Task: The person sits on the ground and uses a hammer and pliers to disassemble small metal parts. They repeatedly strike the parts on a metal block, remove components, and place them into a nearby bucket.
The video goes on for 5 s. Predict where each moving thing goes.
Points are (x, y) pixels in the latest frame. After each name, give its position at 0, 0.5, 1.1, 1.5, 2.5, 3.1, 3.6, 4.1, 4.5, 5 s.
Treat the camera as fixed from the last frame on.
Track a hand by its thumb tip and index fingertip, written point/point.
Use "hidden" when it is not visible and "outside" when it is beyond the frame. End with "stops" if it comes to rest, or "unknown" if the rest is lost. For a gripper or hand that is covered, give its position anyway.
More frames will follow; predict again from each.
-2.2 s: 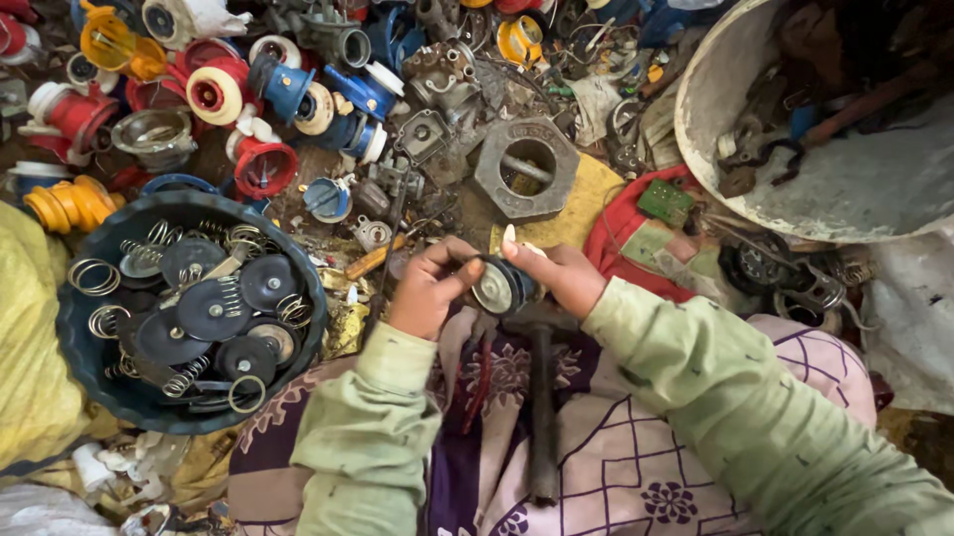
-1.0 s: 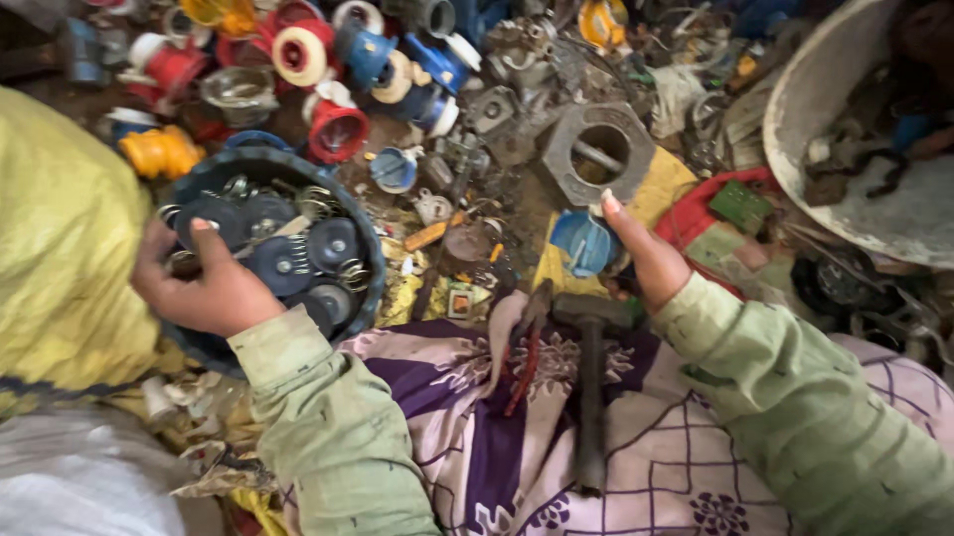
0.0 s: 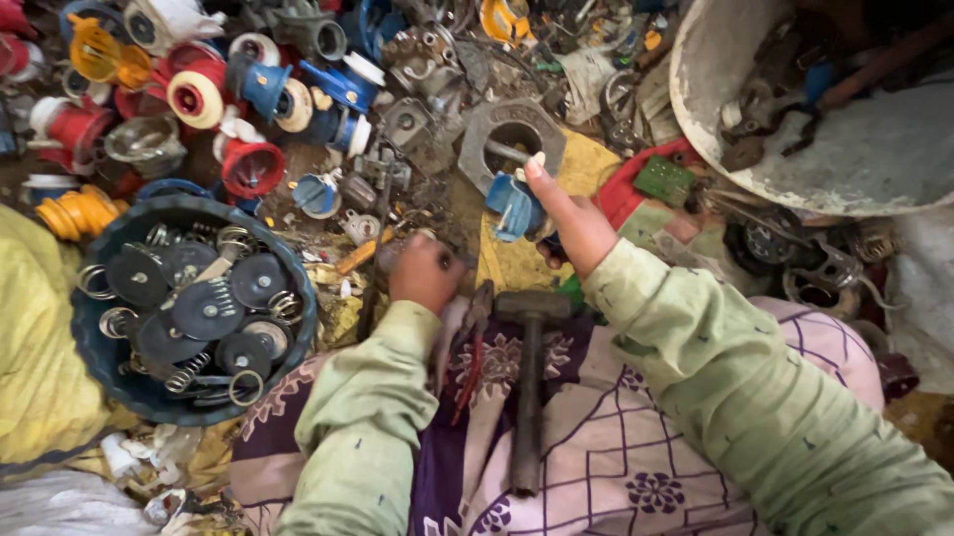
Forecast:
blue and cream regulator body: (516, 205) (518, 205) (512, 205) (521, 199) (530, 192) (536, 173) (594, 175) (586, 178) (567, 182) (579, 171)
small blue plastic piece: hidden hidden hidden hidden (436, 272) (117, 386) hidden hidden hidden hidden
red-handled pliers: (473, 342) (473, 342) (473, 342) (473, 342) (473, 342) (473, 342) (473, 342) (473, 342) (471, 305) (437, 307)
left hand: (454, 263)/(447, 259) (413, 241)/(410, 240) (429, 269)/(431, 270) (406, 254)/(405, 247) (425, 247)/(445, 241) outside/(11, 359) outside (242, 311)/(259, 310) (464, 301)/(451, 295) (423, 299)/(408, 306)
right hand: (542, 166)/(526, 223) (542, 166)/(532, 231) (534, 166)/(527, 225) (550, 155)/(519, 205) (570, 157)/(519, 180) (576, 136)/(524, 178) (649, 144)/(573, 183) (635, 145)/(575, 171) (613, 146)/(560, 185) (617, 146)/(573, 164)

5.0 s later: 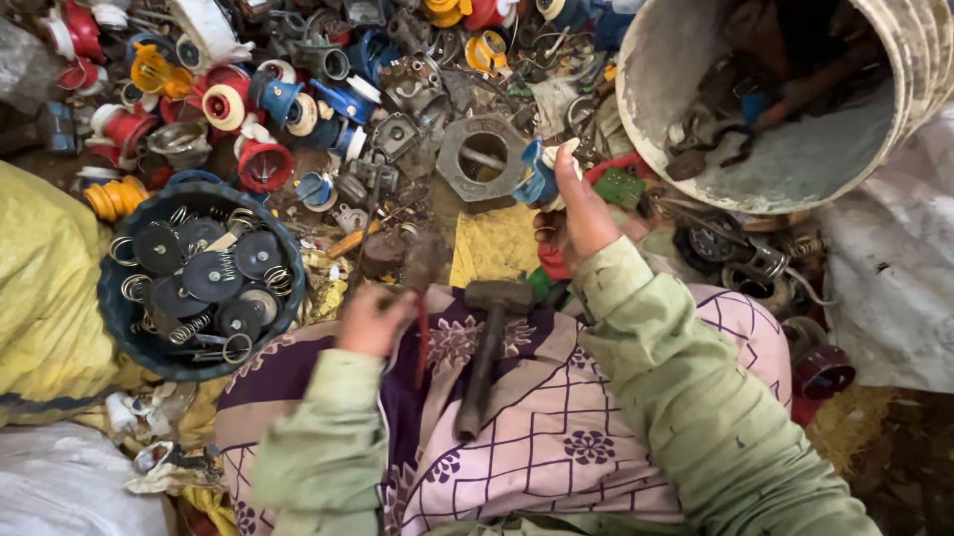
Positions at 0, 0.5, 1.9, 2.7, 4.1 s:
blue and cream regulator body: (541, 176) (539, 212) (474, 178) (487, 179) (489, 182)
red-handled pliers: (416, 295) (392, 267) (448, 239) (453, 230) (451, 239)
metal hammer: (486, 345) (486, 345) (516, 344) (527, 184) (530, 191)
left hand: (410, 297)/(396, 305) (397, 304)/(416, 252) (470, 267)/(451, 247) (483, 262)/(467, 250) (474, 274)/(460, 252)
right hand: (570, 152)/(539, 172) (570, 175)/(541, 217) (511, 307)/(510, 307) (537, 233)/(566, 156) (520, 211)/(549, 224)

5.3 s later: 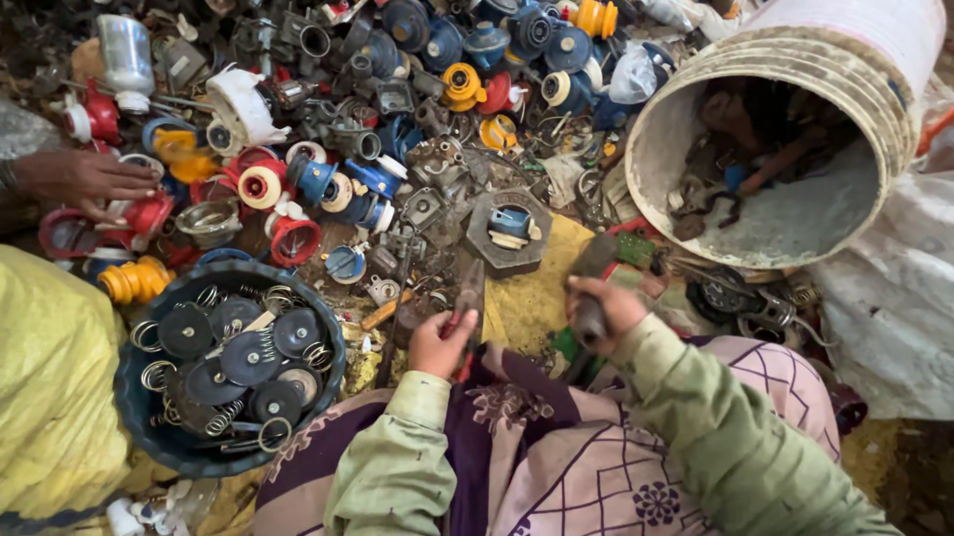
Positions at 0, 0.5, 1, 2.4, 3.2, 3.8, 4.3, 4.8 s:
blue and cream regulator body: (510, 226) (510, 226) (511, 227) (503, 250) (500, 243) stops
red-handled pliers: (467, 310) (454, 320) (474, 320) (460, 319) (489, 316) (492, 300) (477, 297) (480, 299)
metal hammer: (590, 290) (548, 327) (533, 350) (533, 350) (533, 350) (534, 336) (536, 326) (566, 245)
left hand: (472, 319)/(464, 324) (467, 325)/(449, 321) (491, 343)/(464, 330) (468, 339)/(450, 341) (493, 328)/(496, 319) (503, 312)/(489, 320) (496, 307)/(487, 324) (497, 306)/(487, 336)
right hand: (576, 278)/(576, 289) (515, 377)/(529, 365) (507, 263)/(513, 233) (521, 263)/(493, 235) (561, 258)/(547, 217) (539, 337)/(552, 301) (525, 320)/(520, 325) (571, 298)/(583, 241)

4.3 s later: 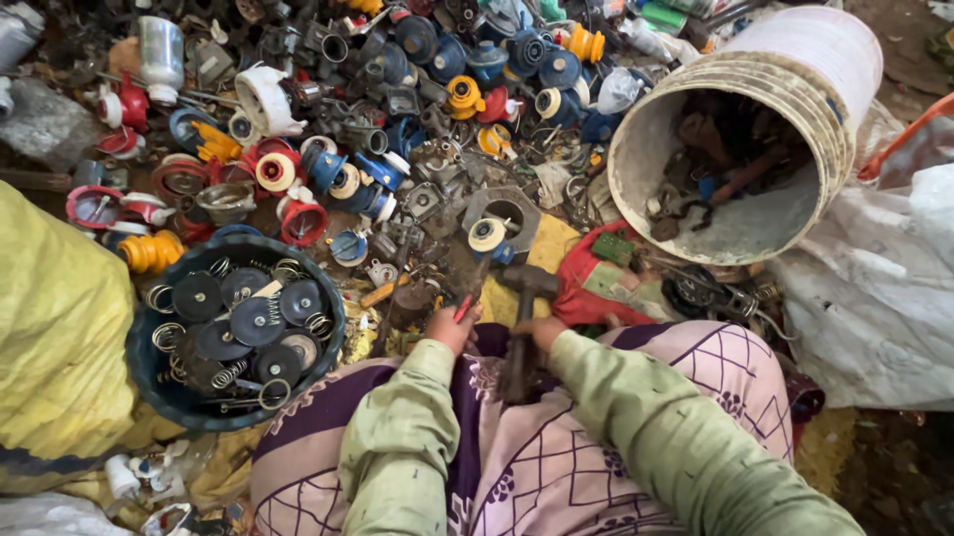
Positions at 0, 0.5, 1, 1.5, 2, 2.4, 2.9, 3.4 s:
red-handled pliers: (470, 296) (473, 298) (494, 327) (455, 327) (448, 307) (431, 323) (431, 323) hidden
metal hammer: (523, 317) (550, 225) (514, 237) (580, 295) (501, 404) (504, 408) (502, 419) (503, 419)
left hand: (487, 303)/(478, 320) (488, 303)/(478, 332) (503, 330)/(477, 338) (466, 336)/(443, 353) (440, 313)/(440, 314) (429, 356)/(425, 347) (504, 353)/(511, 343) (433, 303)/(430, 297)
right hand: (514, 317)/(509, 323) (556, 287)/(568, 235) (537, 295)/(535, 238) (577, 362)/(586, 287) (511, 471)/(487, 414) (493, 523)/(475, 494) (495, 535)/(498, 525) (497, 533)/(490, 520)

